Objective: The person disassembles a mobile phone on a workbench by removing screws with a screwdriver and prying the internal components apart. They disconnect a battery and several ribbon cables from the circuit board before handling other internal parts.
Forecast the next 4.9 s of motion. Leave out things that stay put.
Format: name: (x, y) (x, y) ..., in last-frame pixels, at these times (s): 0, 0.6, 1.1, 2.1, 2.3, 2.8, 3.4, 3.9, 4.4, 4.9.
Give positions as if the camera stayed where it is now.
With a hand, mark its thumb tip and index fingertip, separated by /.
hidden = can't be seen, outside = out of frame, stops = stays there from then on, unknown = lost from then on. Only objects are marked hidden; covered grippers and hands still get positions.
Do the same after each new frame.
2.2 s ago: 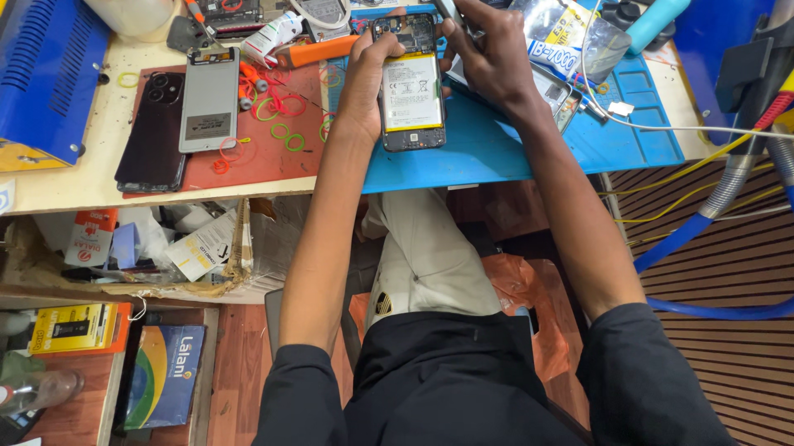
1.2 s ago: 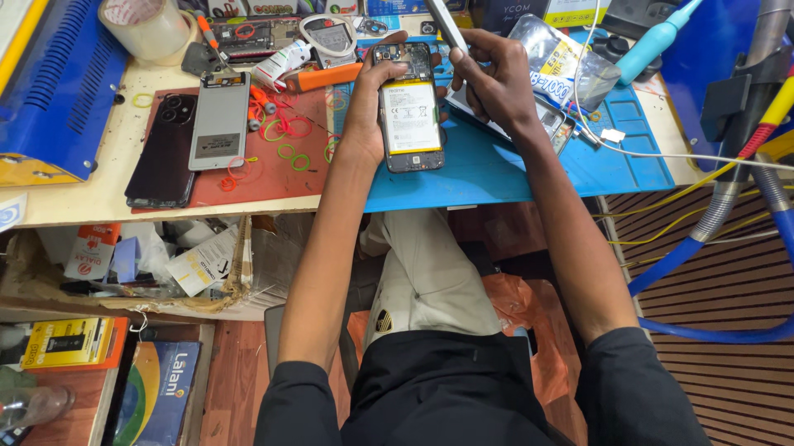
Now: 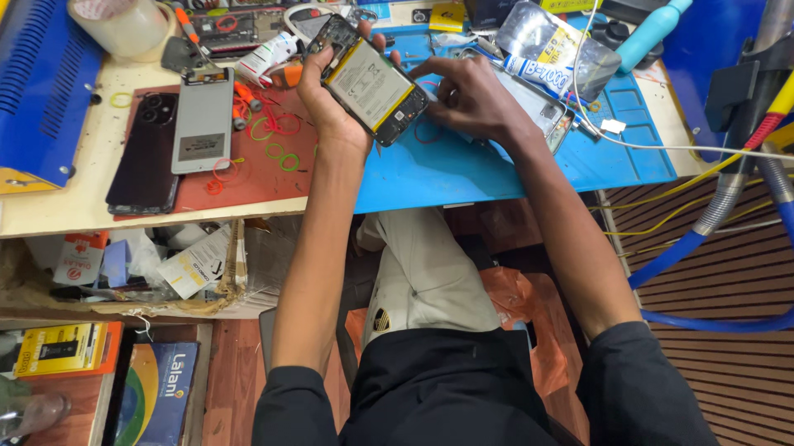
opened phone with exposed battery: (367, 82) (375, 84) (385, 92) (386, 96) stops
grey phone back cover: (515, 99) (482, 97) stops
left hand: (326, 50)/(351, 22) (347, 45)/(370, 32) (361, 46)/(385, 39) (366, 45)/(395, 41) (368, 46)/(392, 40) (369, 46)/(397, 45) (371, 43)/(405, 47) (373, 48)/(407, 53) (373, 47)/(405, 51) (374, 50)/(399, 48)
right hand: (434, 107)/(411, 75) (475, 39)/(470, 31) (498, 12)/(451, 20) (424, 72)/(433, 88) (423, 77)/(434, 96) (438, 55)/(433, 74) (488, 15)/outside outside/(486, 40) (521, 2)/(476, 45) (514, 3)/(474, 46)

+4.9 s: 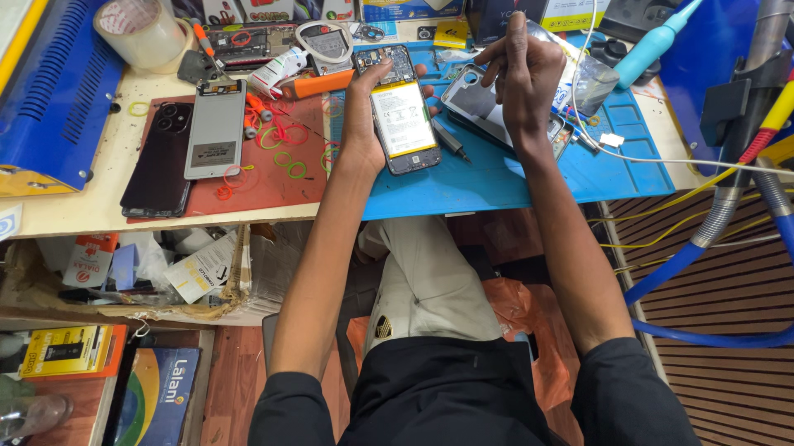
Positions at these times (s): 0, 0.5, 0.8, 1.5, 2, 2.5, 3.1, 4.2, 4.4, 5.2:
opened phone with exposed battery: (397, 109) (396, 109) (395, 111) (399, 112) (405, 116) (409, 112) (380, 91) (379, 93) (382, 97) (389, 100)
grey phone back cover: (493, 108) (493, 108) (493, 108) (493, 108) (477, 102) (475, 84) (449, 58) (442, 67) (446, 51) (459, 128)
left hand: (385, 62)/(409, 61) (384, 61)/(413, 64) (384, 64)/(410, 64) (392, 78)/(413, 69) (404, 77)/(426, 71) (419, 72)/(434, 69) (359, 50)/(382, 39) (333, 47)/(379, 34) (323, 49)/(379, 43) (326, 55)/(370, 26)
right hand: (520, 21)/(481, 60) (536, 49)/(476, 59) (468, 81)/(473, 98) (497, 29)/(492, 60) (485, 63)/(485, 49) (496, 29)/(493, 18) (539, 15)/(482, 34) (490, 34)/(439, 53) (492, 38)/(445, 49) (470, 70)/(462, 85)

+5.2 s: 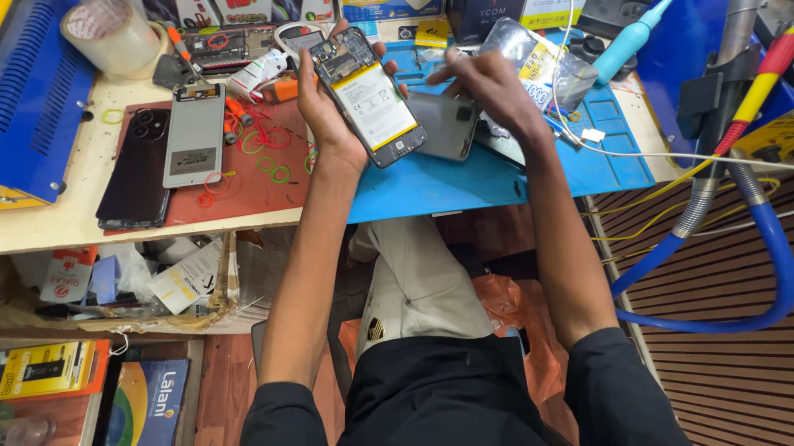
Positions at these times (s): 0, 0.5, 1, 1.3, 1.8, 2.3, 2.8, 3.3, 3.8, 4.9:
opened phone with exposed battery: (367, 98) (383, 112) (392, 115) (385, 109) (384, 108) (381, 105) (375, 101) (379, 89) stops
grey phone back cover: (437, 125) (419, 178) stops
small black motherboard cover: hidden (485, 121) (441, 74) (419, 88) (444, 46) (440, 99) (432, 127) hidden hidden hidden
left hand: (301, 54)/(344, 23) (335, 54)/(380, 43) (403, 73)/(411, 73) (398, 78)/(395, 62) (383, 69)/(400, 67) (393, 76)/(393, 59) (393, 77)/(386, 58) (400, 76)/(380, 60) (404, 89)/(362, 55) (405, 88)/(360, 48)
right hand: (448, 65)/(442, 81) (480, 123)/(479, 94) (439, 63)/(443, 47) (418, 102)/(415, 84) (440, 73)/(447, 45) (437, 91)/(437, 79) (426, 122)/(418, 102) (428, 133)/(417, 92) (424, 109)/(415, 89) (427, 119)/(415, 89)

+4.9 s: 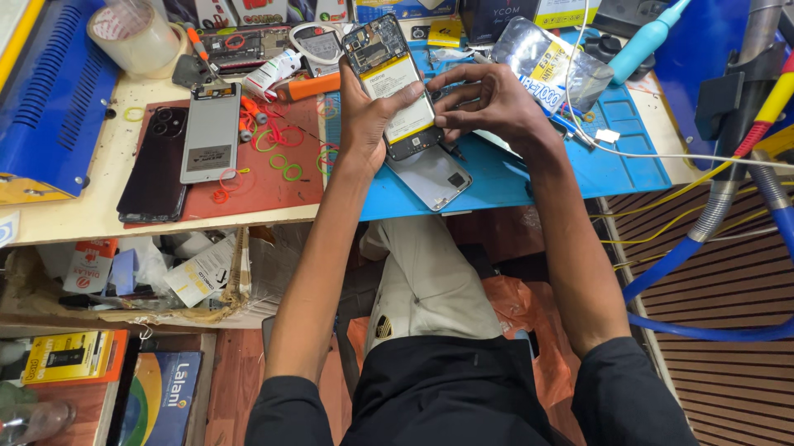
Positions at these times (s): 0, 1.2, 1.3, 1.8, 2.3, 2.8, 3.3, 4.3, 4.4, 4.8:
opened phone with exposed battery: (393, 88) (401, 90) (401, 89) (412, 94) (415, 98) (417, 99) (411, 100) stops
blue and white B-7000 glue tube: (543, 90) (543, 90) (543, 90) (543, 90) (543, 90) (543, 90) (543, 90) (516, 76) (517, 78) (522, 82)
left hand: (420, 88)/(377, 48) (425, 97)/(395, 50) (426, 97)/(397, 51) (435, 107)/(404, 45) (439, 113)/(413, 50) (442, 116)/(416, 50) (429, 110)/(406, 47) (421, 100)/(415, 62) (422, 100)/(416, 64) (419, 85)/(424, 67)
right hand: (441, 118)/(430, 89) (435, 93)/(441, 100) (436, 91)/(441, 100) (444, 74)/(449, 106) (449, 66)/(451, 93) (449, 62)/(449, 97) (447, 66)/(448, 98) (531, 90)/(516, 78) (535, 95)/(520, 90) (551, 139)/(550, 119)

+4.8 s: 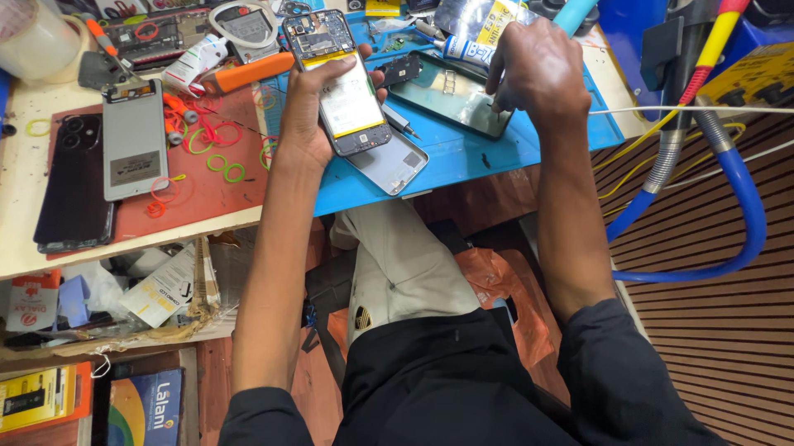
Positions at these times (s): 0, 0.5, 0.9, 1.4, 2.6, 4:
thin ribbon cable: hidden hidden (377, 37) (333, 52) (348, 79) (330, 82)
left hand: (348, 65)/(353, 44) (329, 51)/(352, 45) (310, 45)/(352, 39) (300, 38)/(331, 35) (297, 44)/(324, 32) (306, 49)/(298, 13)
right hand: (498, 107)/(494, 87) (477, 76)/(472, 60) (391, 30)/(399, 14) (353, 50)/(360, 37) (349, 66)/(346, 56) (354, 68)/(342, 60)

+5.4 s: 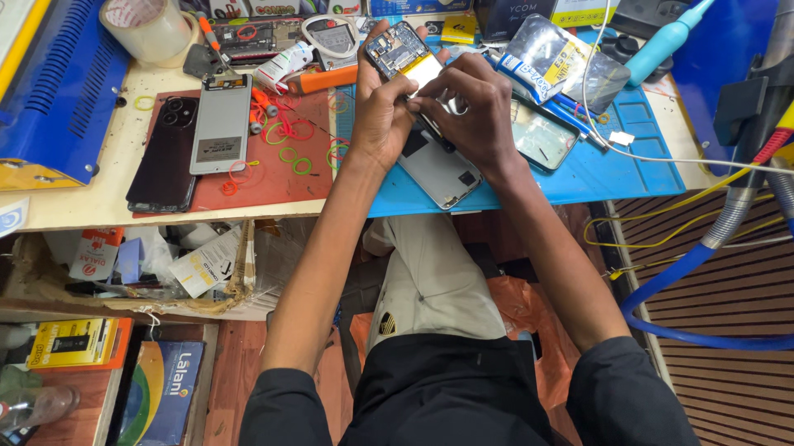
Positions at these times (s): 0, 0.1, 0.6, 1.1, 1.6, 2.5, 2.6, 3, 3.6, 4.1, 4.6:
opened phone with exposed battery: (416, 81) (418, 81) (422, 85) (422, 74) (435, 73) (436, 74) (436, 75) (434, 74) (428, 81) stops
left hand: (411, 87)/(386, 21) (412, 88)/(385, 22) (409, 89)/(383, 20) (416, 87)/(390, 9) (415, 78)/(388, 6) (416, 71)/(388, 9) (416, 71)/(387, 9) (414, 71)/(392, 9) (404, 75)/(385, 16) stops
right hand: (412, 105)/(429, 91) (412, 105)/(427, 93) (448, 64)/(456, 45) (424, 103)/(442, 50) (431, 99)/(452, 51) (428, 103)/(450, 55) (428, 103)/(450, 55) (425, 106)/(447, 55) (422, 109)/(442, 59) (420, 109)/(445, 45) (419, 111)/(442, 46)

